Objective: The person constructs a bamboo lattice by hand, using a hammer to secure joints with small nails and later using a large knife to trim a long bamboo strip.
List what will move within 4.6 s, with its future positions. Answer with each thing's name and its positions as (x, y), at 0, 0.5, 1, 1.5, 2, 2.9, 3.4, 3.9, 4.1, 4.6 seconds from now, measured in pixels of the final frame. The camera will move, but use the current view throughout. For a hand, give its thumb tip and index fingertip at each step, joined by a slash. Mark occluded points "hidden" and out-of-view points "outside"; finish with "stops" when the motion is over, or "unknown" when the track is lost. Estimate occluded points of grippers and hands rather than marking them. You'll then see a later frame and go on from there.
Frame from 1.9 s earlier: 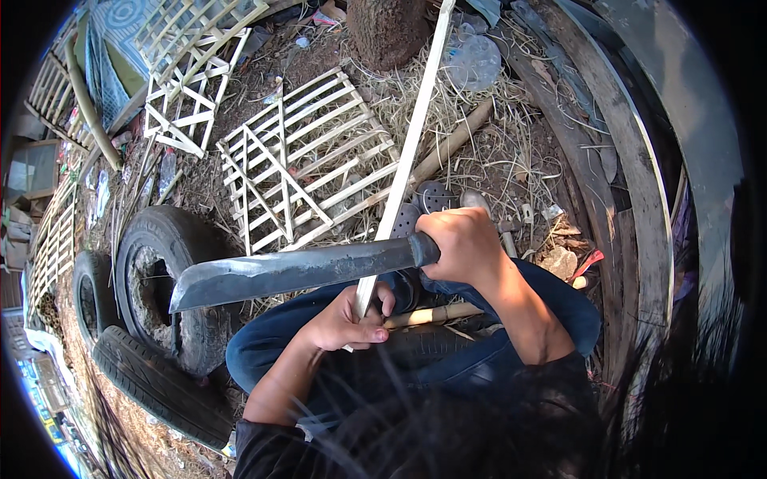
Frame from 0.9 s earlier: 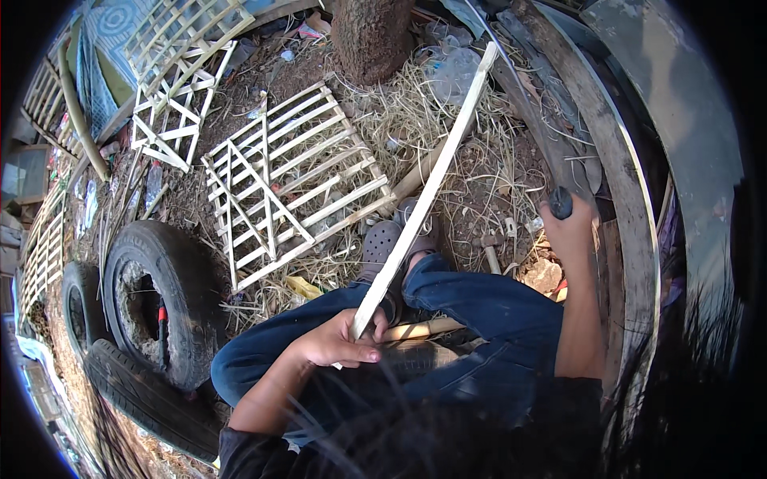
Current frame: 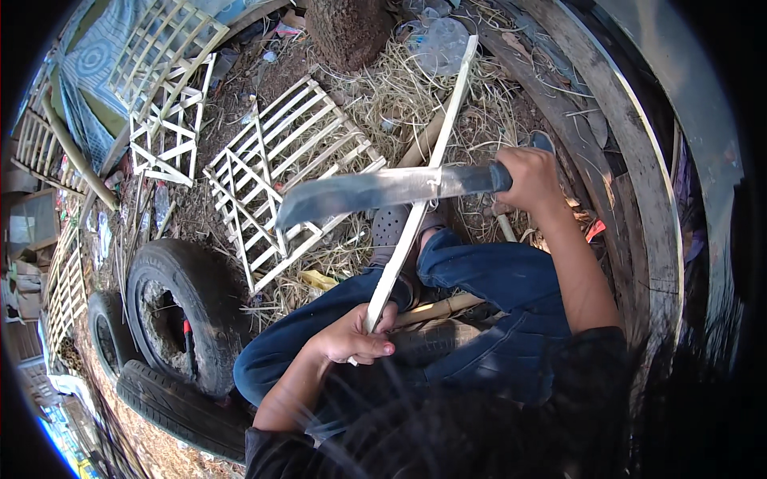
large machete with dark handle: (413, 184) (435, 106) (356, 162) (478, 111) (480, 106) (511, 114) (361, 185) (389, 162) (395, 153) (452, 118)
long pale bamboo strip: (423, 198) (415, 179) (411, 183) (427, 189) (359, 182) (240, 253) (225, 234) (256, 221) (277, 207) (362, 246)
left hand: (392, 354)/(375, 333) (395, 338)/(382, 320) (403, 345)/(396, 334) (418, 345)/(408, 336) (392, 309)/(383, 306) (265, 269)/(297, 275) (351, 269)/(345, 273) (371, 274)/(378, 276) (324, 287)/(353, 259) (291, 282)/(278, 208)
right hand: (500, 185)/(504, 158) (518, 175)/(522, 160) (412, 255)/(418, 248) (437, 220)/(439, 220) (450, 219)/(471, 219) (483, 210)/(495, 195) (410, 290)/(406, 273) (393, 302)/(410, 295) (413, 292)/(426, 282) (513, 253)/(519, 226)

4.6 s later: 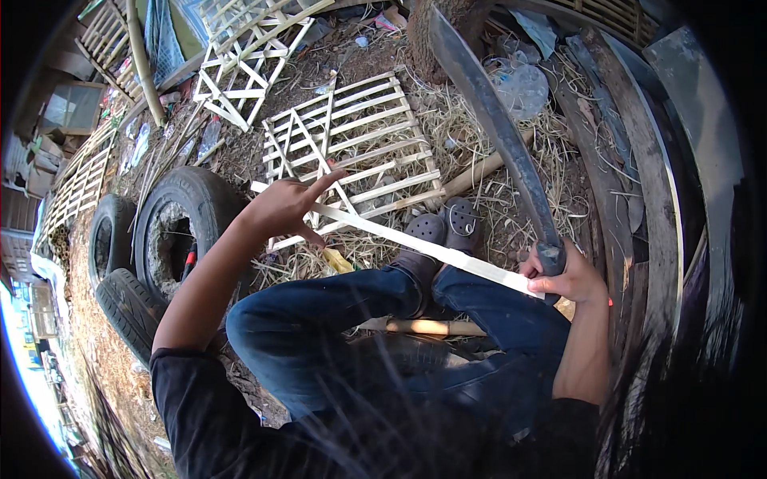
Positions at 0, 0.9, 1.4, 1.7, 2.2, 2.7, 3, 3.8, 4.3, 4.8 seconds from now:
large machete with dark handle: (515, 156) (457, 211) (476, 196) (502, 168) (529, 169) (563, 163) (486, 193) (510, 182) (556, 169) (605, 190)
long pale bamboo strip: (401, 238) (495, 200) (474, 206) (466, 199) (470, 206) (443, 210) (485, 197) (481, 199) (453, 181) (389, 175)
left hand: (319, 249)/(333, 178) (461, 283)/(412, 262) (438, 283)/(392, 269) (425, 278)/(379, 262) (436, 265)/(399, 258) (411, 259)/(378, 250) (448, 259)/(410, 244) (441, 250)/(411, 239) (407, 228)/(372, 214) (344, 224)/(312, 221)
right hand: (530, 289)/(541, 267) (520, 256)/(533, 237) (546, 235)/(557, 216) (566, 225)/(577, 210) (576, 225)/(581, 214) (588, 232)/(593, 222) (539, 237)/(544, 218) (561, 220)/(565, 209) (581, 230)/(588, 217) (606, 243)/(607, 237)

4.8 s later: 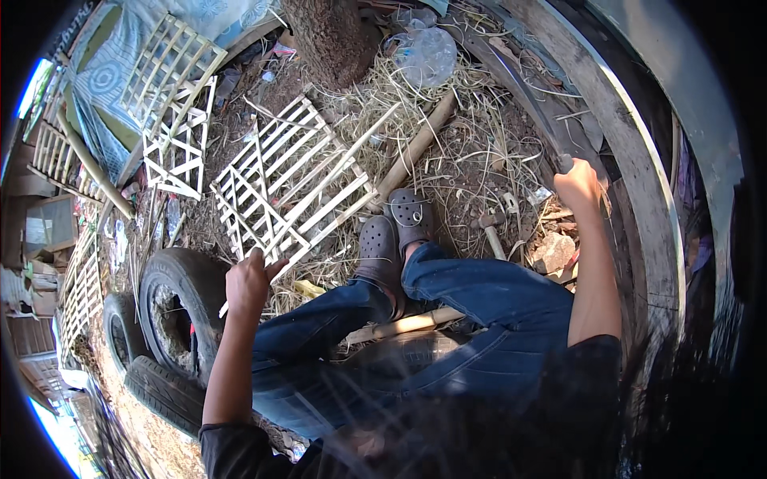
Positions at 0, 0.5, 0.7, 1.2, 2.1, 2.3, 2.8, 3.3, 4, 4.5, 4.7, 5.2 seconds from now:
large machete with dark handle: (539, 120) (458, 87) (504, 80) (541, 96) (401, 170) (403, 157) (381, 219) (448, 112) (374, 222) (424, 91) (354, 215) (366, 209)
long pale bamboo strip: (309, 201) (402, 198) (415, 197) (433, 216) (408, 201) (407, 202) (401, 213) (358, 226) (396, 222) (365, 214) (383, 225) (382, 230)
left hand: (284, 261)/(257, 268) (353, 265)/(315, 253) (364, 279)/(328, 254) (395, 302)/(381, 305) (378, 289)/(378, 295) (368, 291)/(367, 298) (377, 305)/(371, 309) (345, 318)/(339, 329) (378, 325)/(371, 332) (326, 320)/(343, 334) (334, 331)/(350, 344) (340, 323)/(346, 339)
right hand: (562, 176)/(563, 168) (465, 174)/(480, 182) (459, 176)/(473, 186) (481, 158)/(498, 161) (480, 202)/(481, 185) (484, 185)/(489, 170) (465, 202)/(468, 186) (507, 164)/(515, 155) (456, 230)/(457, 211) (498, 180)/(501, 171) (446, 220)/(448, 201) (454, 204)/(451, 187)

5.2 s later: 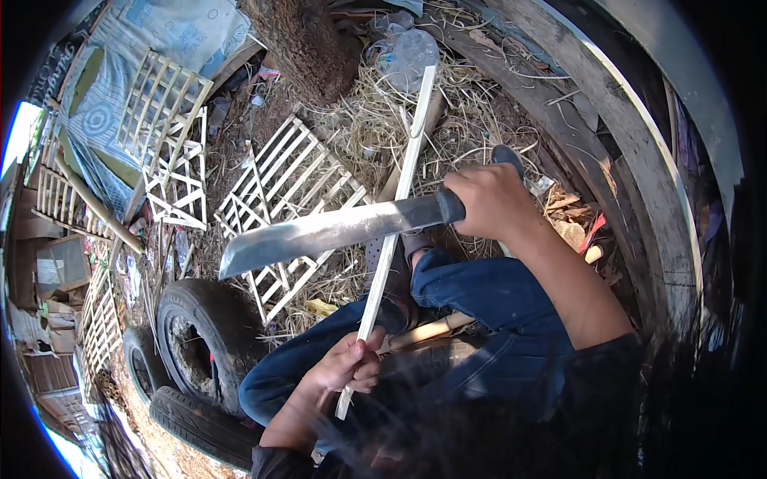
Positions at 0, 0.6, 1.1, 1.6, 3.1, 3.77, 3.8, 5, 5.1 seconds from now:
large machete with dark handle: (372, 222) (490, 91) (401, 119) (417, 144) (389, 242) (565, 72) (551, 76) (390, 232) (446, 120)
long pale bamboo strip: (389, 242) (377, 248) (385, 233) (399, 254) (412, 221) (381, 244) (396, 241) (397, 253) (372, 256)
left hand: (354, 340)/(362, 354) (346, 333)/(357, 353) (339, 336)/(362, 357) (358, 351)/(372, 369) (400, 344)/(379, 341) (372, 370)/(358, 373) (378, 365)/(365, 368) (379, 341)/(362, 345) (363, 349)/(347, 355)
right hand: (461, 207)/(456, 191) (529, 154)/(536, 148) (492, 182)/(498, 166) (499, 177)/(501, 163) (478, 227)/(474, 198) (589, 153)/(594, 140) (586, 161)/(593, 147) (467, 208)/(466, 190) (513, 160)/(520, 150)

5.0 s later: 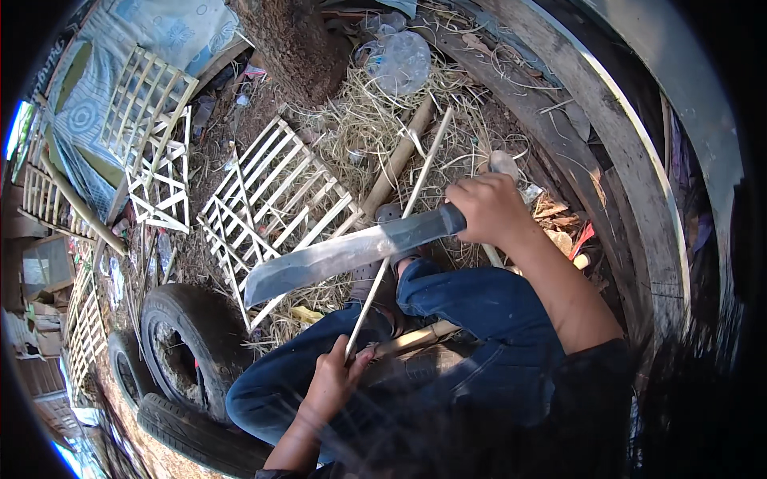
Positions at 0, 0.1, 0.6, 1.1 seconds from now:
large machete with dark handle: (378, 243) (438, 126) (353, 225) (377, 210)
long pale bamboo strip: (385, 263) (359, 266) (383, 246) (393, 250)
left hand: (366, 353)/(349, 357) (350, 360)/(334, 366) (380, 362)/(370, 361) (394, 363)/(377, 368)
right hand: (458, 219)/(458, 201) (507, 171)/(513, 160) (458, 235)/(456, 212) (470, 214)/(469, 197)

